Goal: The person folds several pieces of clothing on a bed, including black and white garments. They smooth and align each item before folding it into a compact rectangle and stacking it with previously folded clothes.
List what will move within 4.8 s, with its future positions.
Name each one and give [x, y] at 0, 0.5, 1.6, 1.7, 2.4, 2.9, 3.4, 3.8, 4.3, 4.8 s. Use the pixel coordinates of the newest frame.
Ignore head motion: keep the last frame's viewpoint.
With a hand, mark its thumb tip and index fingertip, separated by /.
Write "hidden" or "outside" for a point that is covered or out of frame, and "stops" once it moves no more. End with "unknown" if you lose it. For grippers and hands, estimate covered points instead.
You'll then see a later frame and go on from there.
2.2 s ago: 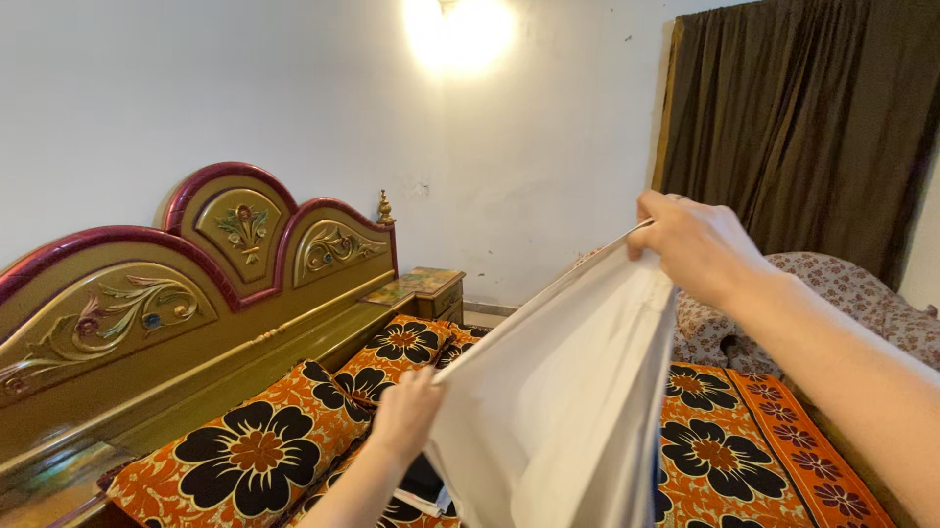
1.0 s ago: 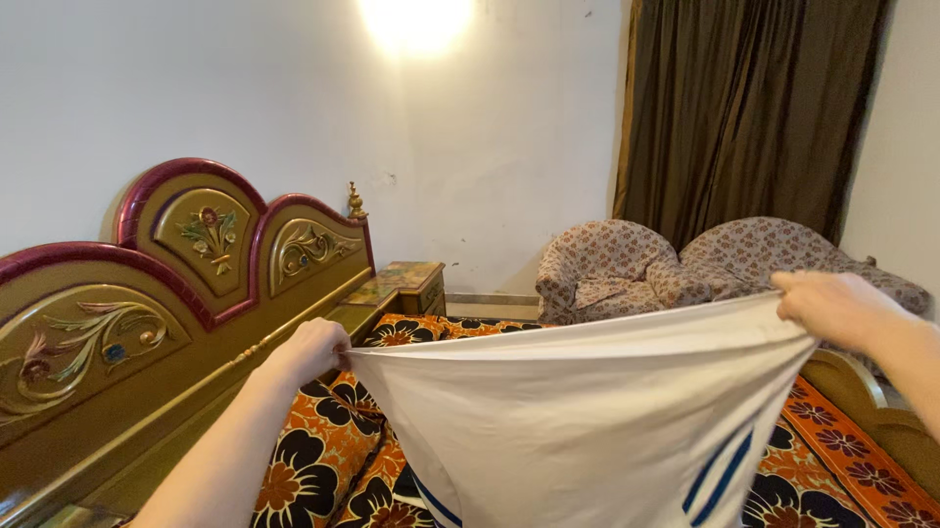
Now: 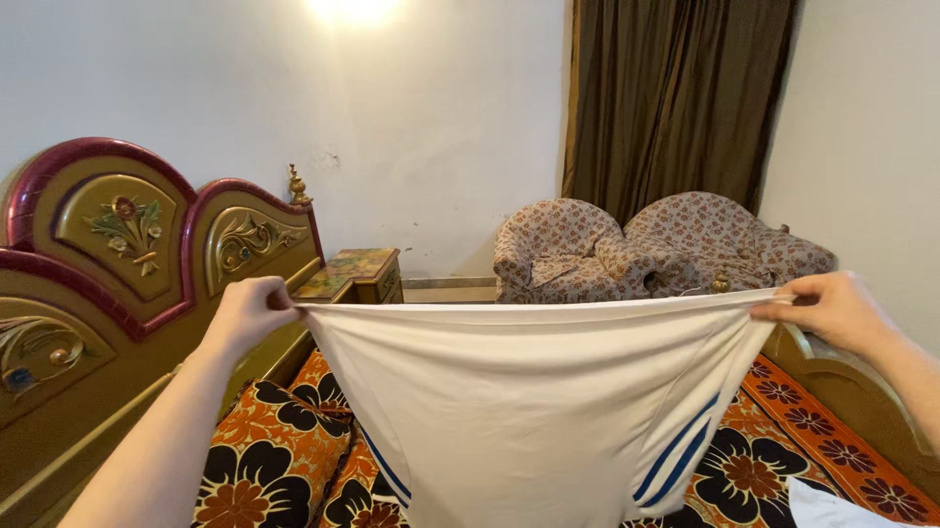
white shirt with blue stripes: [529, 447] [536, 413] outside outside [551, 486] [547, 482] [556, 521] outside outside outside
left hand: [295, 313]/[284, 311] [282, 276]/[282, 271] [330, 390]/[339, 396] [340, 374]/[348, 380] [427, 361]/[428, 361] [440, 418]/[433, 416] outside [441, 522]/[439, 522] [474, 471]/[481, 455] [485, 464]/[480, 454]
right hand: [760, 315]/[777, 319] [837, 259]/[822, 242] [809, 435]/[799, 430] [794, 413]/[781, 418] [677, 382]/[676, 379] [670, 447]/[670, 443] outside outside [626, 475]/[611, 457] [635, 475]/[639, 469]

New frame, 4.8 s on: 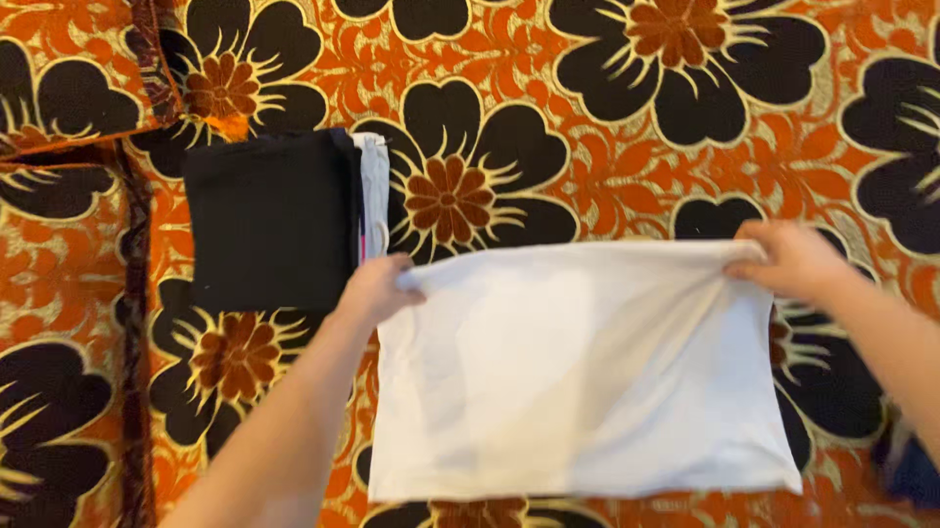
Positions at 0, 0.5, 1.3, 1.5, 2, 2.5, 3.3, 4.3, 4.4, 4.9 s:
white shirt with blue stripes: [580, 370] [599, 270] [585, 502] [599, 498] [602, 475] [613, 496] [674, 515] [689, 503] [694, 498] outside
left hand: [420, 302]/[409, 274] [275, 345]/[255, 309] outside [386, 522]/[386, 506] [402, 424]/[395, 414] [438, 499]/[413, 478] outside [632, 497]/[619, 476] [614, 491]/[607, 471] outside/[337, 469]
right hand: [730, 277]/[739, 255] outside outside outside/[837, 521] [794, 448]/[806, 439] outside/[697, 509] [719, 511]/[716, 511] [769, 513]/[777, 486] [789, 518]/[773, 488] outside/[607, 479]

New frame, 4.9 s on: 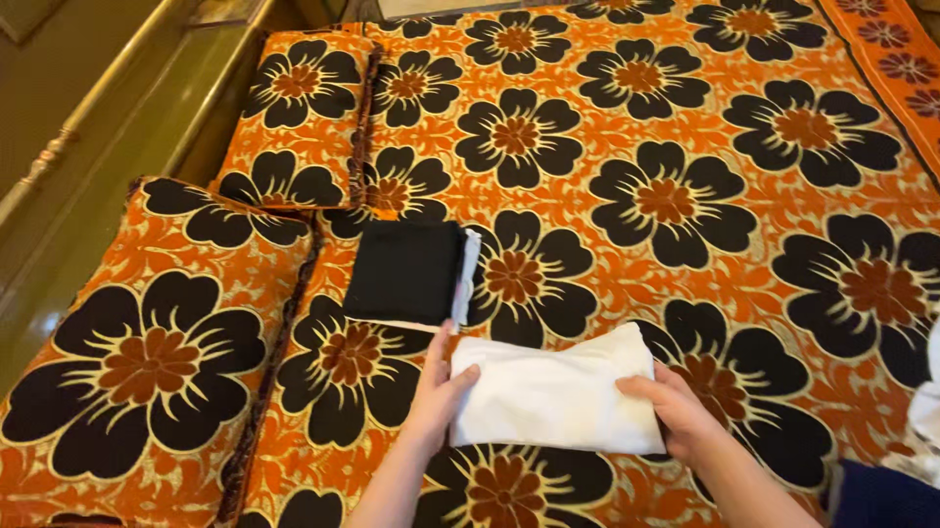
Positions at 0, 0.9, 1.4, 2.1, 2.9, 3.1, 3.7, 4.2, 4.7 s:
white shirt with blue stripes: [555, 393] [436, 284] [445, 284] [440, 278] [415, 302] stops
left hand: [477, 373]/[464, 339] [394, 297]/[371, 267] [397, 296]/[385, 265] [401, 293]/[361, 267] [396, 336]/[371, 300] [484, 432]/[459, 368] outside unknown
right hand: [623, 385]/[613, 363] [474, 281]/[486, 272] [482, 288]/[501, 284] [471, 298]/[506, 268] [491, 363]/[512, 293] [556, 449]/[591, 363] outside unknown

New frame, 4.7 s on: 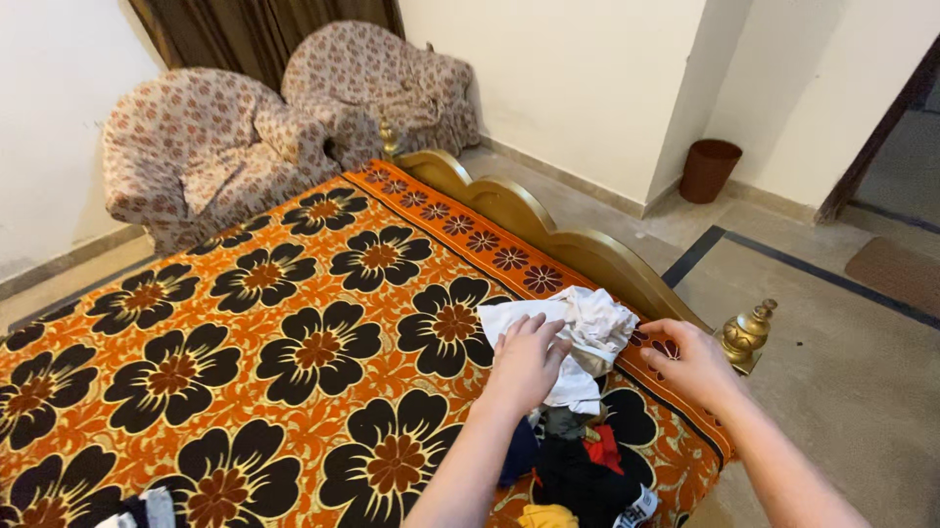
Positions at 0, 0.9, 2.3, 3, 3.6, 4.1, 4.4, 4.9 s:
plain off-white tank top: [599, 318] [597, 320] [484, 296] [410, 396] [337, 467] outside outside [295, 513]
left hand: [568, 348]/[560, 323] [584, 286]/[578, 275] [427, 171]/[414, 165] [265, 358]/[243, 319] outside outside outside outside
right hand: [640, 351]/[644, 326] [627, 353]/[602, 346] [565, 208]/[557, 196] [556, 232]/[525, 220] [479, 212]/[481, 224] [431, 269]/[424, 263] [386, 235]/[345, 242] [406, 266]/[357, 239]

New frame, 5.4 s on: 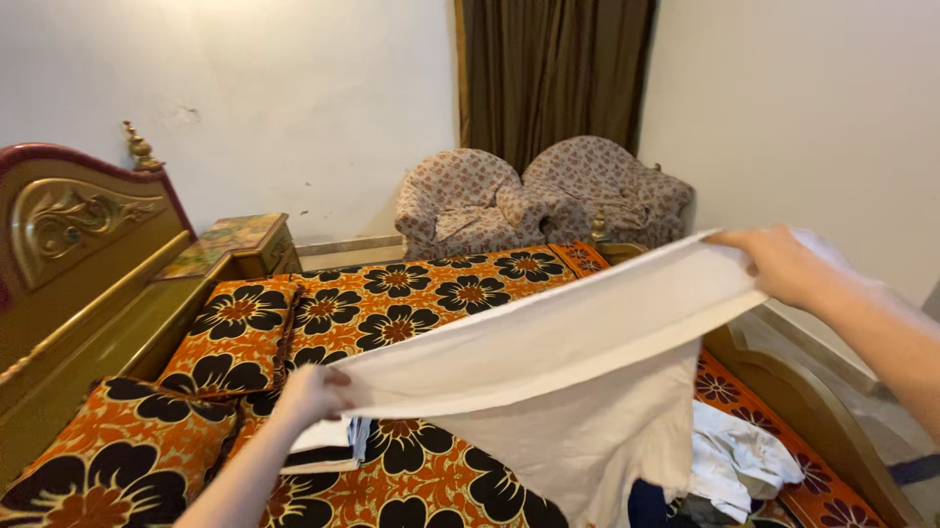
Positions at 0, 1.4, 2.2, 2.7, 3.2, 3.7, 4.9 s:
plain off-white tank top: [566, 389] [420, 457] [422, 456] [417, 379] [423, 381] outside outside
left hand: [350, 408]/[350, 386] [58, 389]/[44, 386] [118, 367]/[125, 348] [180, 308]/[190, 309] [204, 382]/[212, 380] outside [298, 494]/[294, 505]
right hand: [752, 274]/[710, 240] [679, 297]/[644, 282] [642, 293]/[633, 268] [592, 268]/[585, 261] [586, 342]/[582, 336] outside [600, 460]/[606, 466]

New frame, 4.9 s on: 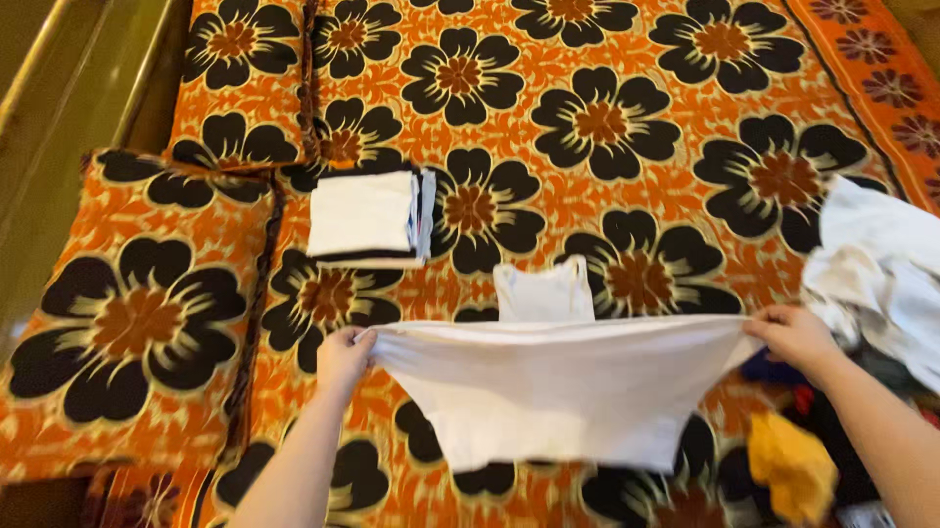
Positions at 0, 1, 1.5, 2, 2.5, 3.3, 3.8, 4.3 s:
plain off-white tank top: [555, 389] [542, 340] [539, 330] [549, 408] outside [612, 506] [580, 386] [561, 376]
left hand: [373, 335]/[371, 342] [469, 422]/[471, 392] [431, 395]/[438, 383] [320, 306]/[320, 288] [294, 458]/[247, 382] [340, 428]/[351, 412] [451, 304]/[451, 298] [449, 362]/[449, 352]
right hand: [746, 328]/[749, 333] [634, 425]/[621, 399] [665, 399]/[659, 379] [910, 322]/[889, 311] outside outside [753, 327]/[738, 322] [687, 384]/[680, 383]

